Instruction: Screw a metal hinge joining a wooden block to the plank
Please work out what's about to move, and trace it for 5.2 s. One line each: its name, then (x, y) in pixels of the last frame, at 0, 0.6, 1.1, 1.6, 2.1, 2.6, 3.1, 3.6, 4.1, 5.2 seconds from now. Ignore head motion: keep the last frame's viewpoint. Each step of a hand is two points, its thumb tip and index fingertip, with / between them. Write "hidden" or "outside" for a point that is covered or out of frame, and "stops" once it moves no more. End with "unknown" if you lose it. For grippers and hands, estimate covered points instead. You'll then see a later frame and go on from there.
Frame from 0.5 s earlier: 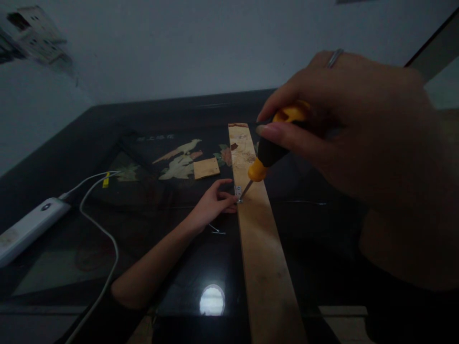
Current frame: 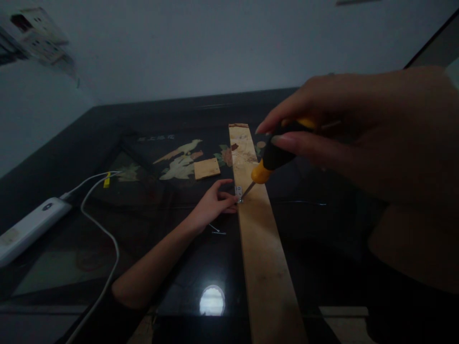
yellow and black screwdriver: (273, 156) (273, 152) (276, 152) (277, 152) (276, 150) (278, 153) (276, 151) (278, 148) (283, 151) (268, 154)
right hand: (274, 136)/(264, 133) (288, 139)/(267, 127) (283, 133)/(265, 109) (263, 138)/(263, 115) (257, 133)/(272, 118) (264, 132)/(273, 125) (288, 145)/(268, 129) (286, 146)/(268, 119) (263, 132)/(281, 118) (263, 147)/(263, 131)

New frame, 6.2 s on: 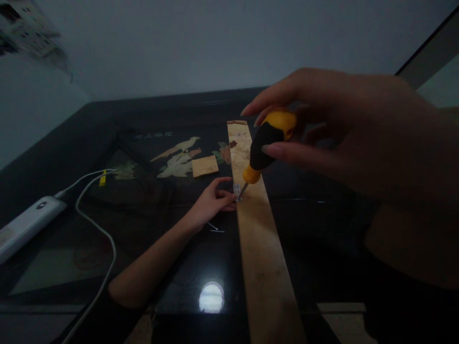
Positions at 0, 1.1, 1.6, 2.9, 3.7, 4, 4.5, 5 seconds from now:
yellow and black screwdriver: (261, 153) (265, 154) (268, 156) (264, 138) (264, 139) (267, 140) (267, 146) (260, 137)
right hand: (262, 149)/(245, 122) (254, 144)/(252, 130) (249, 145)/(261, 138) (259, 140)/(258, 120) (263, 142)/(256, 119) (269, 146)/(258, 121) (272, 152)/(254, 127) (259, 115)/(249, 105)

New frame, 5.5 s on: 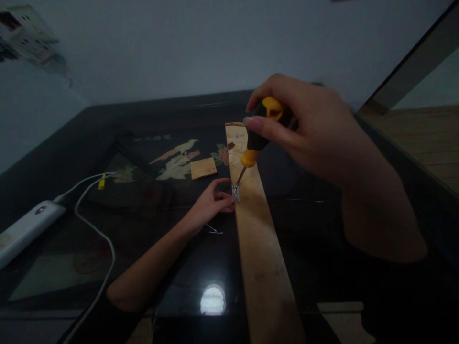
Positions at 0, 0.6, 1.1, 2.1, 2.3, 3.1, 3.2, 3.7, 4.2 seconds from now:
yellow and black screwdriver: (256, 138) (258, 138) (256, 141) (311, 184) (312, 187) (301, 190) (300, 191) (298, 192) (297, 193)
left hand: (238, 199)/(230, 181) (234, 190)/(228, 175) (237, 188)/(231, 175) (236, 188)/(231, 177) (234, 189)/(230, 181) (226, 187)/(230, 185) (227, 187)/(230, 186) (226, 186)/(227, 188) (224, 183)/(227, 185)
right hand: (245, 121)/(249, 112) (259, 123)/(246, 115) (251, 132)/(243, 119) (328, 183)/(319, 174) (311, 199)/(307, 182) (299, 204)/(292, 191) (298, 204)/(292, 192) (292, 207)/(293, 188) (276, 212)/(271, 195)

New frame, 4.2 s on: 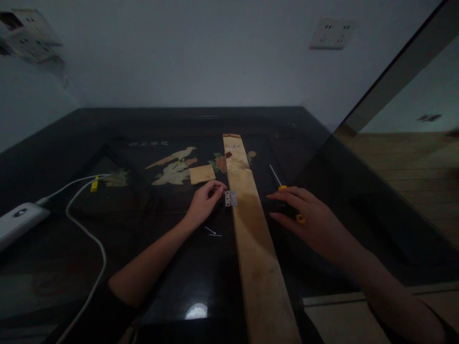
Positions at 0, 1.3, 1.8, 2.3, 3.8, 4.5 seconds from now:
small wooden block: (202, 174) (206, 173) (214, 195) (219, 201) stops
left hand: (224, 188)/(226, 190) (213, 180)/(206, 165) (218, 207)/(219, 184) (224, 209)/(226, 191) (226, 215)/(226, 190) (225, 214)/(226, 188)
right hand: (273, 213)/(267, 198) (229, 207)/(228, 192) stops

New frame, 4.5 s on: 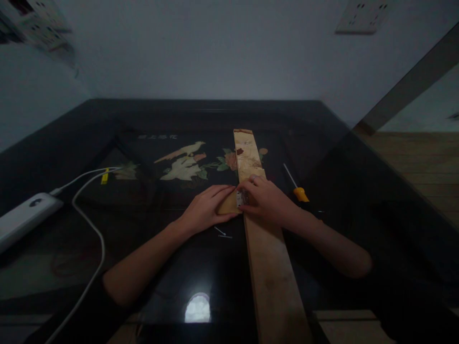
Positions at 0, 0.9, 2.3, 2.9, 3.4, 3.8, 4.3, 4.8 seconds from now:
thin silver screw: (220, 230) hidden (236, 185) (237, 188) stops
left hand: (236, 215)/(237, 188) (225, 209)/(239, 192) (235, 214)/(238, 190) stops
right hand: (241, 207)/(239, 191) (219, 233)/(219, 234) (235, 183)/(235, 183) (235, 187)/(235, 187) (235, 189)/(234, 188) (236, 188)/(236, 187) (236, 189)/(237, 187) (255, 187)/(255, 182)

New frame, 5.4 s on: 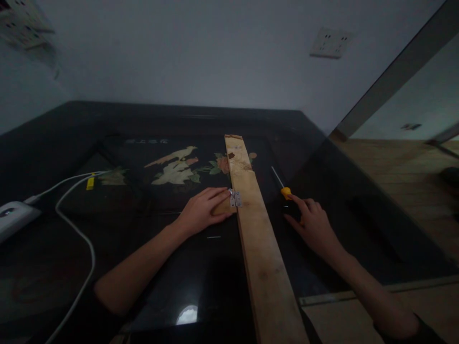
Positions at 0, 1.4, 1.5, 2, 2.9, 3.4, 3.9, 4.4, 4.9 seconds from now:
yellow and black screwdriver: (290, 199) (269, 136) (262, 139) (249, 145) (238, 151) (227, 142) (218, 127) hidden (220, 137)
right hand: (287, 214)/(289, 197) (276, 117)/(277, 115) (267, 123)/(271, 120) (249, 133)/(258, 130) (235, 148)/(247, 139) (225, 151)/(227, 130) (222, 153)/(214, 127) (212, 165)/(176, 142) (193, 160)/(184, 134)

